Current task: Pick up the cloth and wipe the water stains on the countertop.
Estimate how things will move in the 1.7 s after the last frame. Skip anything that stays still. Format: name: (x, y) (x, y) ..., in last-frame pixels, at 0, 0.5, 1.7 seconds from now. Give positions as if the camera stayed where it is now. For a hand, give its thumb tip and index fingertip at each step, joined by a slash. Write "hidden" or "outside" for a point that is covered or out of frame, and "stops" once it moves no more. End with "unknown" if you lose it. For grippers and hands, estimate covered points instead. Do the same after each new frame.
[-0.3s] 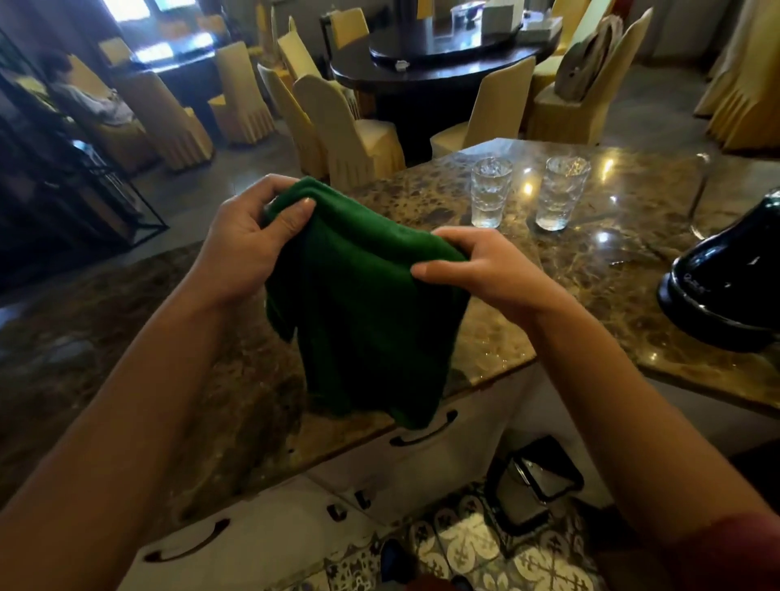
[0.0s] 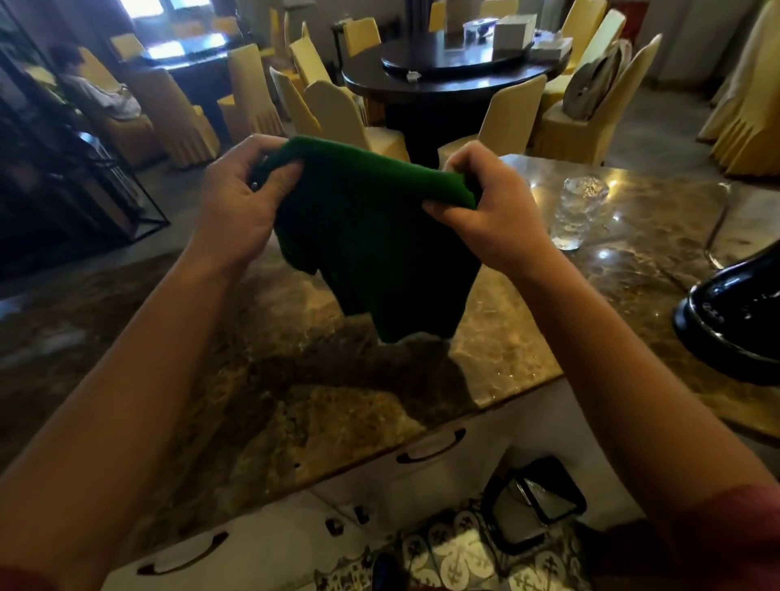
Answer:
green cloth: (375, 234) (400, 356) (375, 251)
left hand: (297, 161)/(306, 147) (346, 327)/(346, 322) (340, 237)/(328, 235)
right hand: (427, 206)/(445, 187) (449, 346)/(464, 329) (415, 228)/(414, 207)

